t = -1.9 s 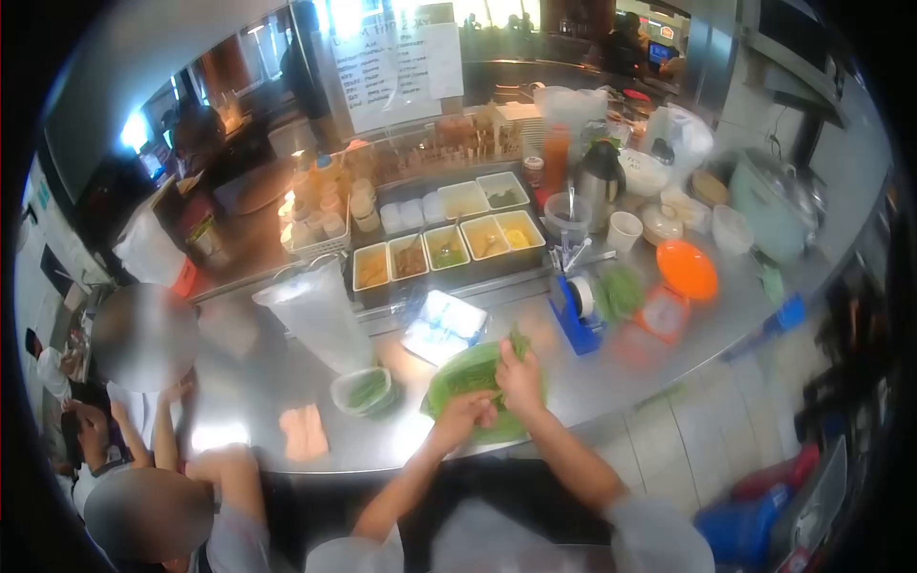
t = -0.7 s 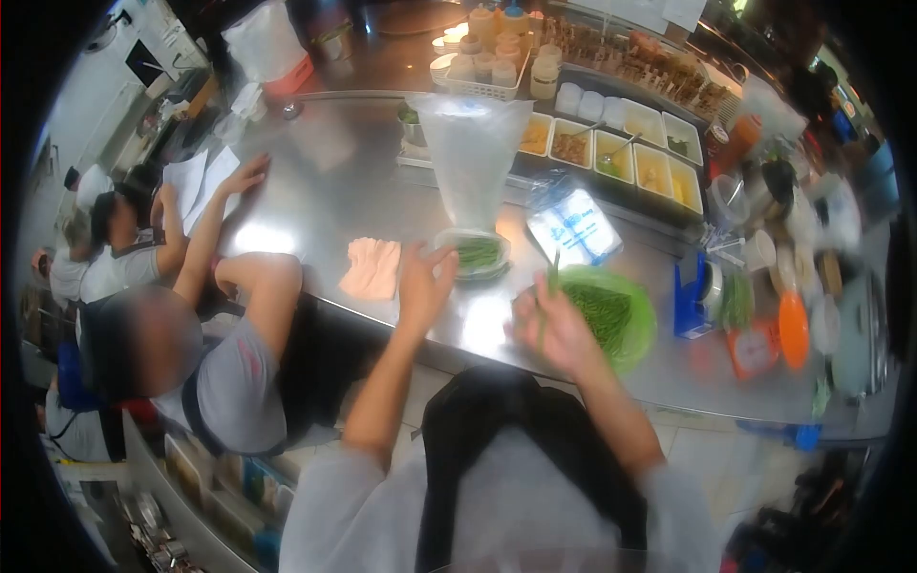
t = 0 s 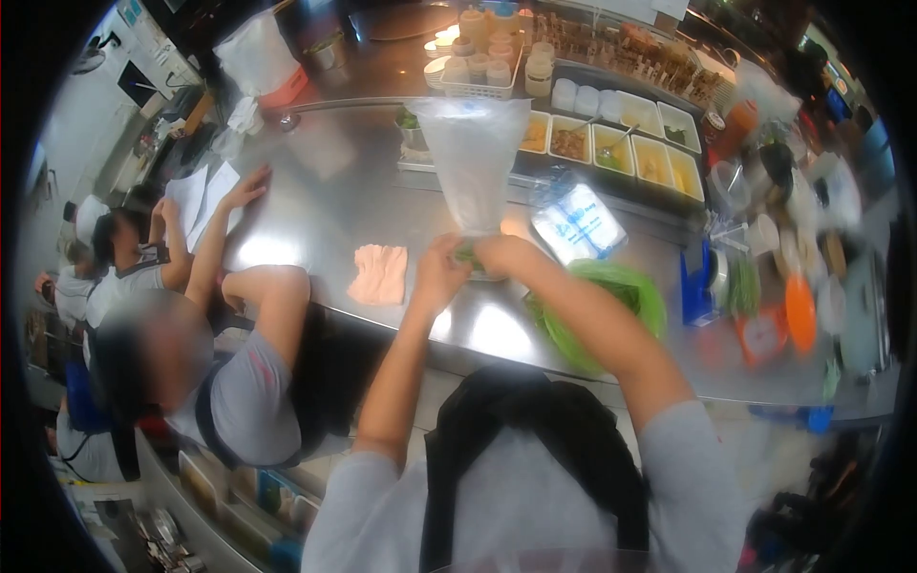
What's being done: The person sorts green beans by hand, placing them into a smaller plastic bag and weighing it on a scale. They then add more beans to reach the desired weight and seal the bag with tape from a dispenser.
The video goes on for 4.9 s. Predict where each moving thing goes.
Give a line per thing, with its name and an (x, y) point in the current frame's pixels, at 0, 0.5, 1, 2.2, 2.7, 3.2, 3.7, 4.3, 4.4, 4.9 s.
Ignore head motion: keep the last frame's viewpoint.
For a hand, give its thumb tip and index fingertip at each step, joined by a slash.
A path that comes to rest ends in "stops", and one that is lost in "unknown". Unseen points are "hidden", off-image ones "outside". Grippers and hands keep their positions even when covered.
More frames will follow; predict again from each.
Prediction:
green plastic bag of beans: (608, 312) (608, 312) (610, 297) (614, 338) (617, 322) (620, 309) (616, 306) (633, 315) stops
handful of green beans: (470, 256) (493, 251) hidden hidden hidden hidden hidden hidden hidden hidden
left hand: (467, 261)/(465, 239) (470, 251)/(460, 229) (547, 311)/(558, 283) (564, 247)/(567, 242) (558, 259)/(556, 260) (593, 272)/(578, 266) (570, 315)/(588, 272) (586, 287)/(586, 286) (594, 288)/(594, 287) (614, 269)/(614, 267)
right hand: (485, 263)/(484, 261) (561, 246)/(550, 242) (634, 304)/(641, 267) (653, 329)/(658, 311) (653, 317)/(653, 308) (640, 303)/(646, 295) (632, 298)/(629, 282) (614, 296)/(614, 291) (615, 295)/(614, 290) (630, 269)/(629, 265)

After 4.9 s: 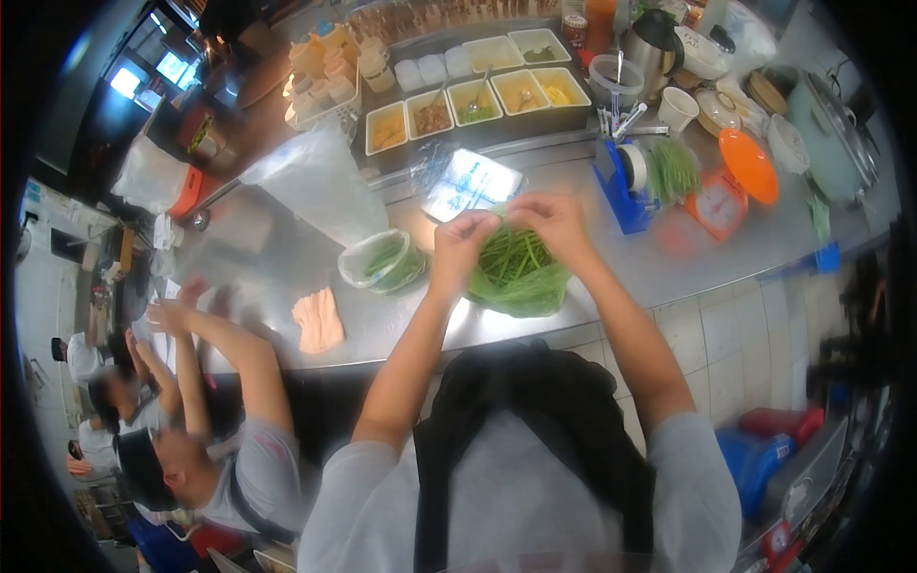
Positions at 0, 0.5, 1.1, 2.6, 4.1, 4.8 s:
handful of green beans: hidden hidden (512, 238) (533, 219) (525, 242) (569, 203)
left hand: (496, 222)/(498, 220) (511, 223)/(514, 225) (483, 242)/(485, 243) (506, 217)/(506, 222) (492, 275)/(488, 272) (515, 237)/(515, 239)
right hand: (513, 214)/(511, 210) (559, 193)/(553, 192) (508, 243)/(506, 231) (521, 230)/(522, 221) (518, 247)/(513, 235) (545, 194)/(545, 190)

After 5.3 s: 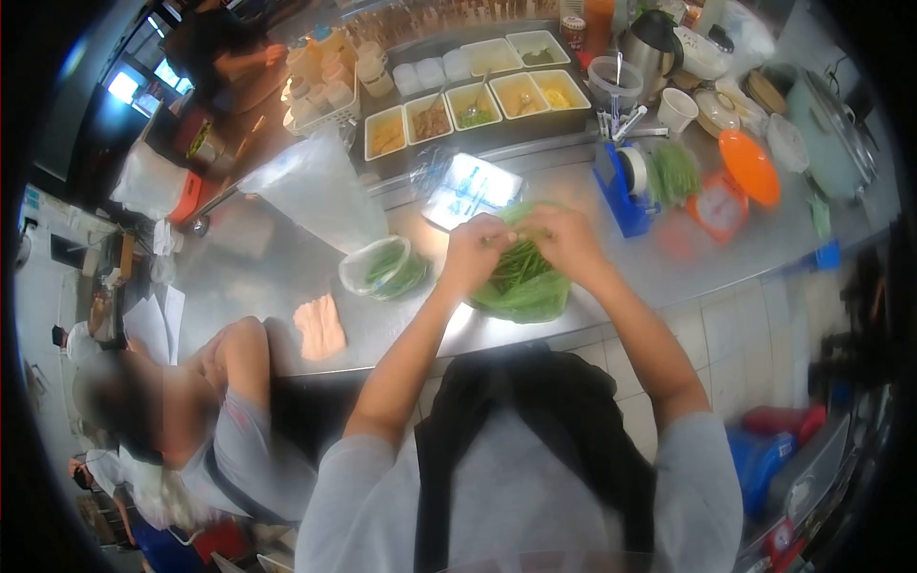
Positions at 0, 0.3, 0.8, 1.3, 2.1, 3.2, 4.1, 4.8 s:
handful of green beans: (527, 229) (552, 217) (534, 235) (562, 209) (520, 242) (561, 209) (524, 246) (557, 222)
left hand: (511, 239)/(510, 233) (499, 267)/(496, 259) (505, 238)/(504, 241) (514, 242)/(511, 240) (496, 254)/(499, 255) (513, 252)/(508, 243) (492, 249)/(492, 253) (518, 263)/(512, 265)
right hand: (534, 236)/(521, 223) (535, 207)/(537, 206) (523, 236)/(519, 229) (536, 205)/(538, 202) (513, 250)/(520, 242) (533, 205)/(537, 203) (533, 253)/(517, 243) (534, 218)/(537, 216)

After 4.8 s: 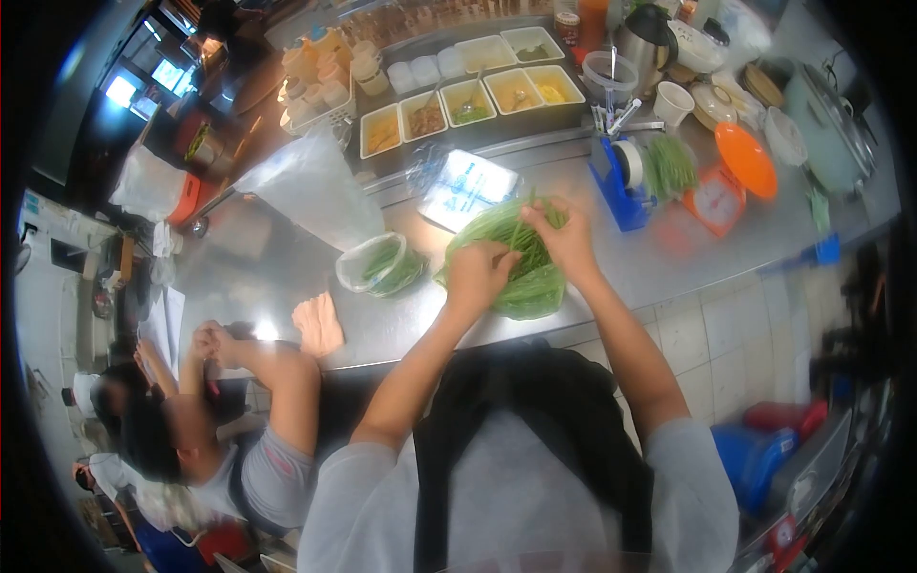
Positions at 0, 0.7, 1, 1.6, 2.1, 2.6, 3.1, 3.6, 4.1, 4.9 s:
handful of green beans: (552, 216) (566, 218) (537, 229) (562, 206) (568, 232) (562, 225) (523, 223) (576, 209) (542, 226) (540, 210)
left hand: (513, 258)/(507, 259) (525, 263)/(522, 264) (502, 231)/(501, 231) (522, 237)/(513, 231) (551, 229)/(552, 225) (530, 220)/(531, 213) (488, 228)/(490, 228) (518, 225)/(524, 227) (510, 221)/(509, 214) (494, 235)/(497, 235)
right hand: (528, 212)/(531, 210) (543, 225)/(541, 223) (522, 236)/(520, 222) (537, 204)/(547, 204) (566, 213)/(563, 211) (545, 235)/(544, 221) (501, 236)/(504, 226) (558, 205)/(554, 202) (520, 238)/(519, 223) (512, 220)/(517, 213)

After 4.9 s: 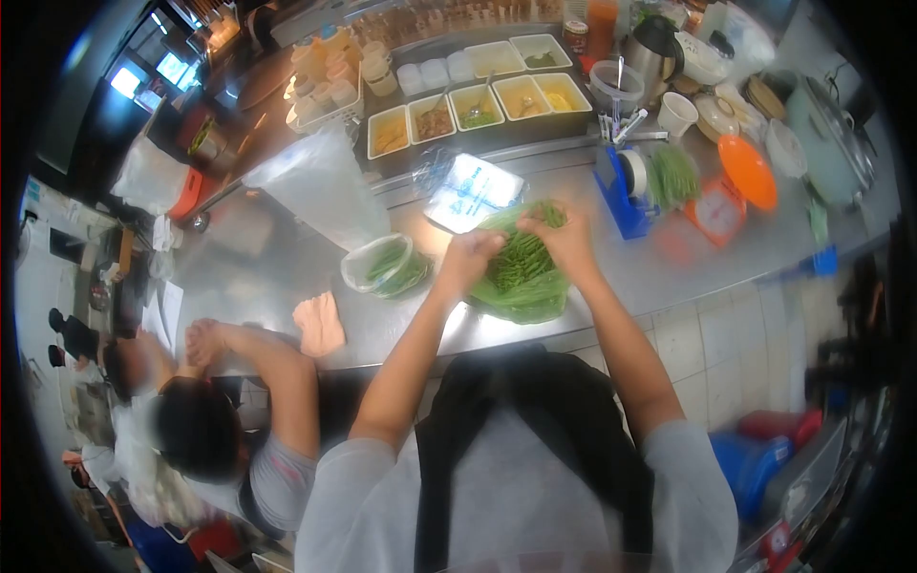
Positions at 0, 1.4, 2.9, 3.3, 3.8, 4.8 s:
handful of green beans: (547, 216) (514, 240) (571, 222) (521, 235) (565, 208) (523, 242)
left hand: (501, 239)/(503, 239) (482, 235)/(485, 237) (523, 248)/(521, 239) (495, 234)/(490, 229) (513, 252)/(512, 243) (496, 236)/(494, 235)
right hand: (520, 225)/(525, 218) (504, 247)/(504, 232) (548, 224)/(550, 220) (512, 242)/(512, 229) (536, 214)/(539, 208) (508, 253)/(514, 239)

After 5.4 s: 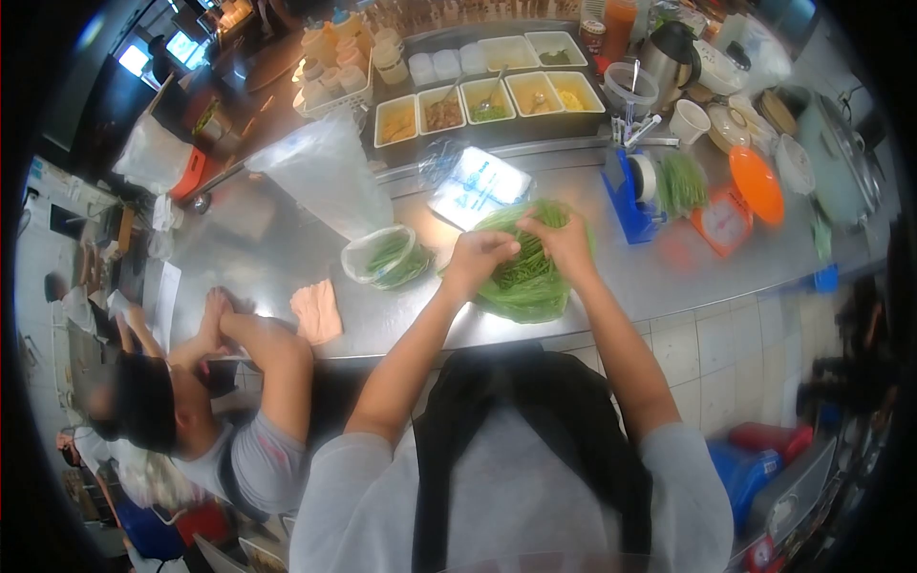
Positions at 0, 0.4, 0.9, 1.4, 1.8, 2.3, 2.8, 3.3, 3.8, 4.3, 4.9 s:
handful of green beans: (549, 216) (528, 235) (571, 217) (527, 243) (524, 234) (548, 222) (524, 240) (544, 235) (534, 231) (530, 241) (372, 265)
left hand: (513, 246)/(513, 241) (500, 236)/(500, 232) (507, 274)/(507, 265) (502, 251)/(505, 247) (495, 229)/(490, 227) (508, 247)/(505, 245) (501, 240)/(501, 241) (509, 231)/(510, 231) (508, 235)/(511, 227) (444, 261)/(430, 239) (374, 280)/(357, 253)
right hand: (522, 224)/(530, 216) (517, 236)/(521, 219) (546, 219)/(544, 217) (522, 249)/(521, 234) (513, 242)/(513, 225) (527, 224)/(528, 209) (524, 247)/(518, 229) (517, 236)/(522, 235) (519, 245)/(519, 235) (525, 198)/(520, 204) (389, 271)/(383, 264)

